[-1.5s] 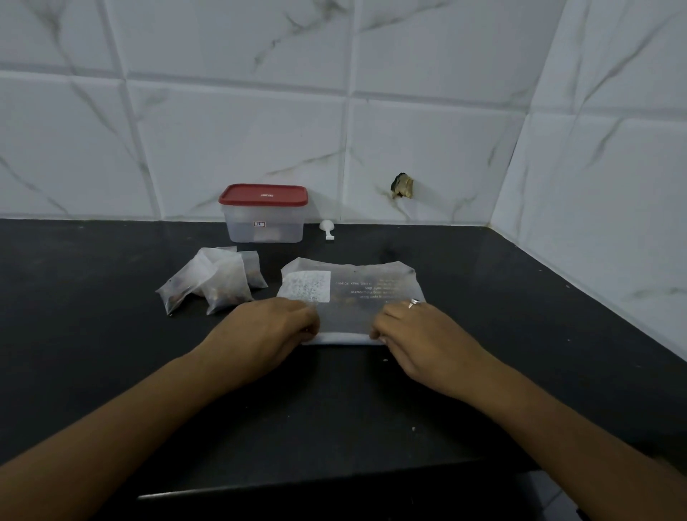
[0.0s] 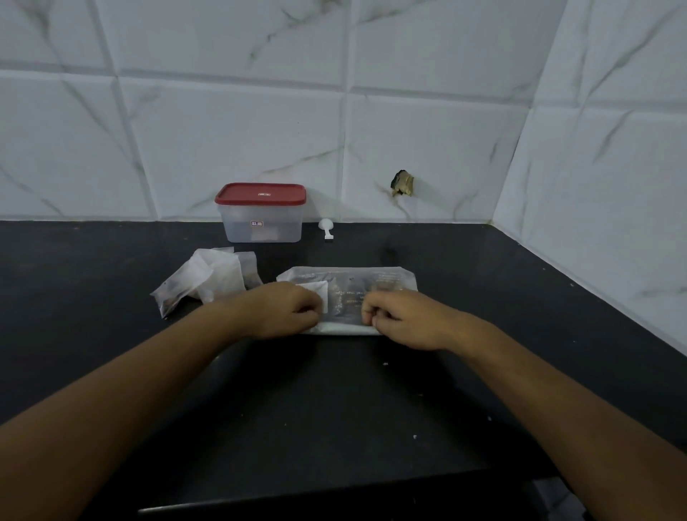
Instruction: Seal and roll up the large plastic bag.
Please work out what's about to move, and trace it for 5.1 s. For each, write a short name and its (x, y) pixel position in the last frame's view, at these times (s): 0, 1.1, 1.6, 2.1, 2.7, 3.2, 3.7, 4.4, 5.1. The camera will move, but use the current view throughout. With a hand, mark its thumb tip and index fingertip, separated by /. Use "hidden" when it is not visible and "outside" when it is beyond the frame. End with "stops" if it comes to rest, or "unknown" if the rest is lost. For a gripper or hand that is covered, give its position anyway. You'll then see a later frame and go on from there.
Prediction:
large translucent plastic bag of nuts: (347, 299) (348, 302) (352, 299) (351, 312) (349, 317) (353, 322) (349, 326) (351, 318) (422, 278)
left hand: (321, 315)/(318, 326) (324, 319)/(326, 309) (323, 242)/(321, 250) (321, 308)/(328, 304) (332, 327)/(335, 310) (339, 339)/(342, 311) (328, 315)/(329, 320) (317, 317)/(326, 304) (401, 262)/(399, 257)
right hand: (374, 320)/(370, 327) (369, 317)/(370, 323) (385, 260)/(380, 264) (381, 313)/(378, 314) (373, 322)/(377, 321) (376, 317)/(376, 323) (370, 326)/(372, 327) (368, 327)/(363, 320) (399, 311)/(427, 274)

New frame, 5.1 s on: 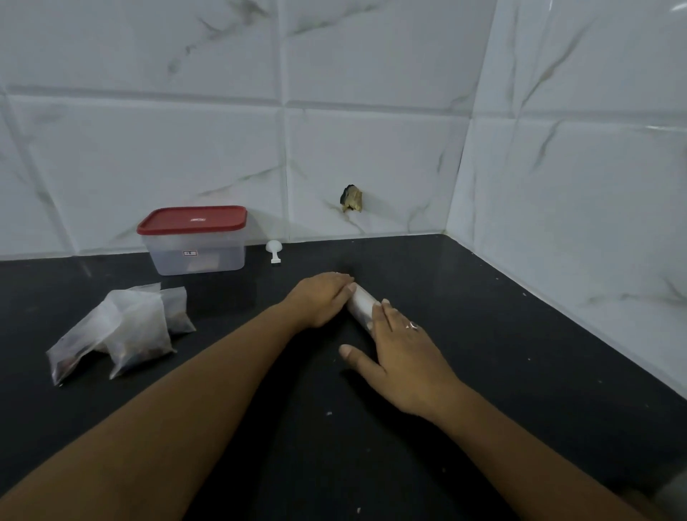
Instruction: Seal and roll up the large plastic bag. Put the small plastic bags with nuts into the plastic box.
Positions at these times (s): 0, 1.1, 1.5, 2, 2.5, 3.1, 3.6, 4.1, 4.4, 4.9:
large translucent plastic bag of nuts: (365, 308) (372, 322) (374, 328) stops
clear plastic box: (196, 249) (197, 251) (240, 302) (265, 374) (268, 362) (271, 358) (268, 356) stops
red plastic lid: (193, 219) (188, 217) (218, 259) (242, 343) (247, 323) (214, 328) (241, 233) hidden outside outside
left hand: (351, 285)/(350, 278) (151, 226)/(156, 227) (156, 268)/(184, 252) (212, 405)/(173, 297) (243, 377)/(209, 268) (242, 379)/(200, 262) (236, 384)/(175, 264) (23, 258)/(32, 220) outside outside
right hand: (345, 346)/(376, 298) (236, 242)/(238, 225) (310, 279)/(302, 259) (337, 349)/(329, 295) (332, 326)/(328, 296) (306, 253)/(323, 282) (326, 181)/(339, 213) (86, 217)/(68, 166) outside outside

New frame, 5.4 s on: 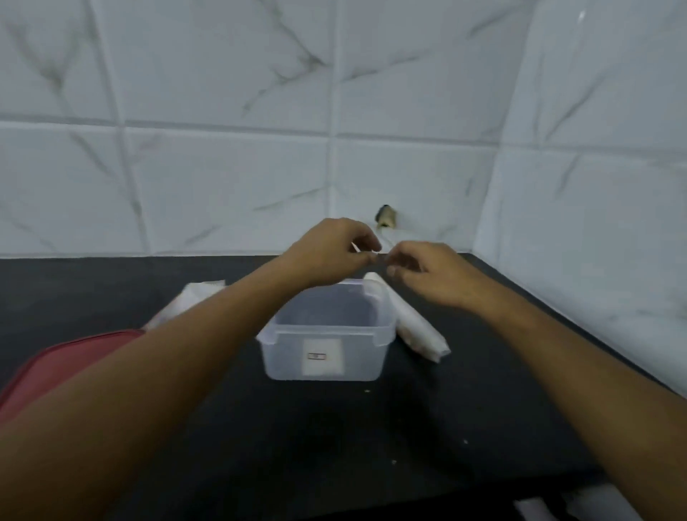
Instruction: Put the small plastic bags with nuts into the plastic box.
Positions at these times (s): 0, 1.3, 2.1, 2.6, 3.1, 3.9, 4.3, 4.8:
large translucent plastic bag of nuts: (411, 320) (368, 252) (314, 321) (317, 327) (319, 337) stops
small plastic bag of nuts: (171, 321) (171, 321) (171, 321) (171, 321) (171, 321) (183, 272) (275, 254) (303, 327)
left hand: (373, 253)/(378, 248) (340, 232)/(328, 232) (290, 296)/(287, 303) (294, 309)/(290, 316) (242, 268)/(252, 263) (181, 267)/(178, 271) (218, 258)/(222, 253) (200, 314)/(197, 312)
right hand: (391, 269)/(386, 265) (420, 244)/(411, 250) (331, 321)/(336, 315) (345, 321)/(349, 321) (298, 267)/(300, 271) (212, 274)/(224, 251) (278, 255)/(286, 254) (316, 337)/(322, 332)

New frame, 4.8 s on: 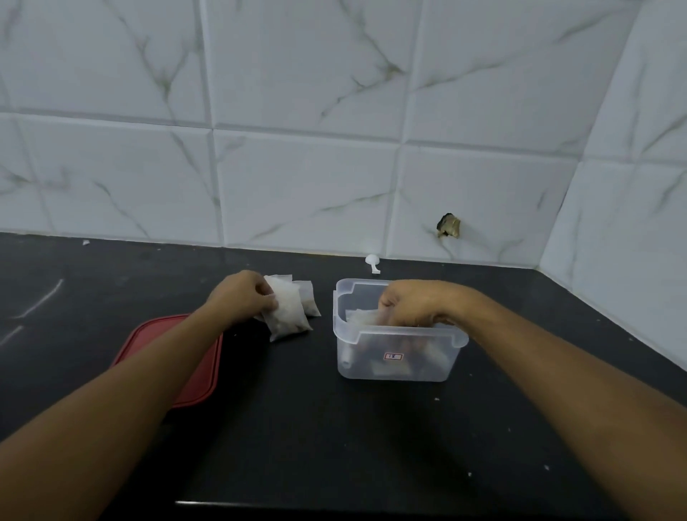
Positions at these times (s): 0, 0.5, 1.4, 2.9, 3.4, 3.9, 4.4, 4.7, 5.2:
small plastic bag of nuts: (284, 312) (297, 292) (397, 291) hidden hidden hidden hidden hidden hidden
small plastic bag of nuts: (261, 309) (261, 309) (261, 309) (269, 307) (344, 233) (372, 321) (370, 331) hidden hidden
small plastic bag of nuts: (308, 299) (308, 299) (308, 299) (308, 299) (308, 299) (308, 299) (300, 304) (303, 275) (392, 261)
left hand: (273, 305)/(270, 303) (292, 278)/(288, 280) (353, 249)/(350, 245) (260, 287)/(265, 284) (315, 215)/(318, 213) (294, 274)/(293, 275) (281, 296)/(276, 296) (294, 260)/(292, 263) (356, 226)/(355, 229)
right hand: (385, 339)/(391, 335) (396, 329)/(397, 320) (421, 291)/(410, 288) (375, 305)/(379, 309) (346, 238)/(356, 225) (396, 323)/(397, 327) (369, 322)/(360, 326) (376, 295)/(375, 294) (404, 248)/(398, 243)

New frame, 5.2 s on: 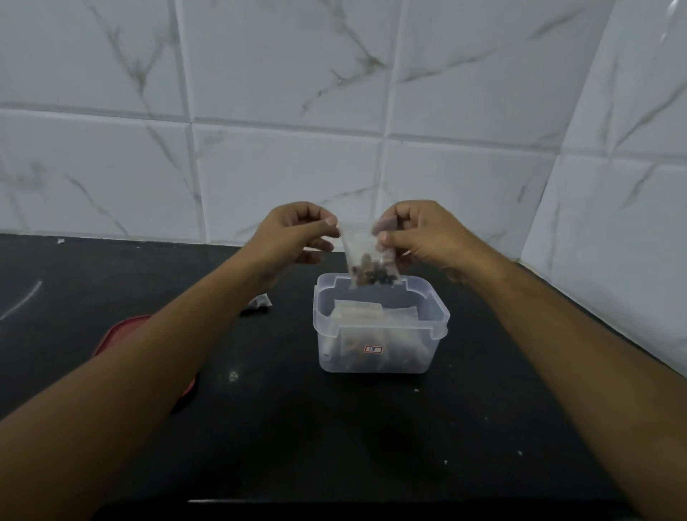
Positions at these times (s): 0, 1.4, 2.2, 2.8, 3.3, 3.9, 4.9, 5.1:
red plastic lid: (129, 338) (129, 338) (129, 338) (129, 338) (129, 338) (160, 264) (380, 293) (379, 295)
small plastic bag of nuts: (258, 303) (263, 267) (364, 307) hidden hidden hidden hidden hidden
left hand: (334, 220)/(333, 223) (260, 273)/(254, 277) (360, 284)/(361, 283) (352, 292)/(357, 281) (152, 323)/(158, 310) (138, 262)/(114, 221) (337, 276)/(344, 271) (332, 292)/(327, 265)
right hand: (382, 241)/(377, 236) (359, 283)/(360, 285) (381, 296)/(380, 294) (372, 291)/(372, 291) (192, 343)/(213, 344) (236, 269)/(221, 237) (406, 314)/(391, 311) (416, 290)/(408, 285)

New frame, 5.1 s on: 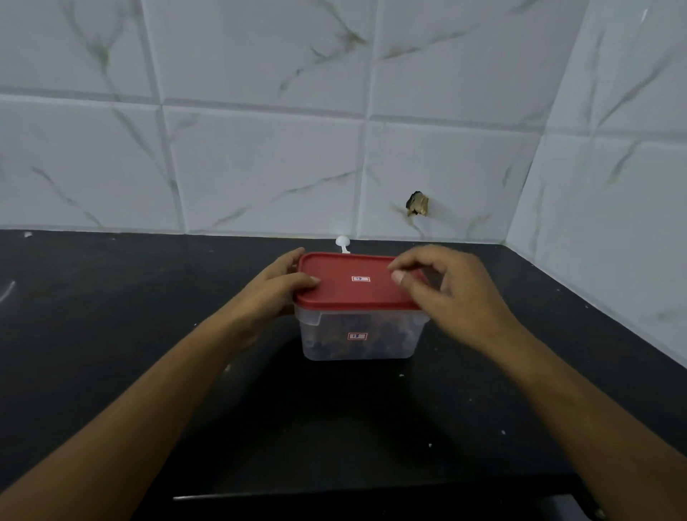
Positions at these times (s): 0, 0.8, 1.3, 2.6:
clear plastic box: (359, 327) (361, 325) (362, 328) (325, 331)
red plastic lid: (359, 280) (362, 278) (368, 285) (325, 313)
left hand: (314, 280)/(309, 251) (306, 258)/(325, 256) (351, 261)/(343, 237) (270, 278)/(267, 273)
right hand: (399, 275)/(390, 270) (406, 259)/(388, 263) (405, 261)/(388, 269) (387, 294)/(383, 268)

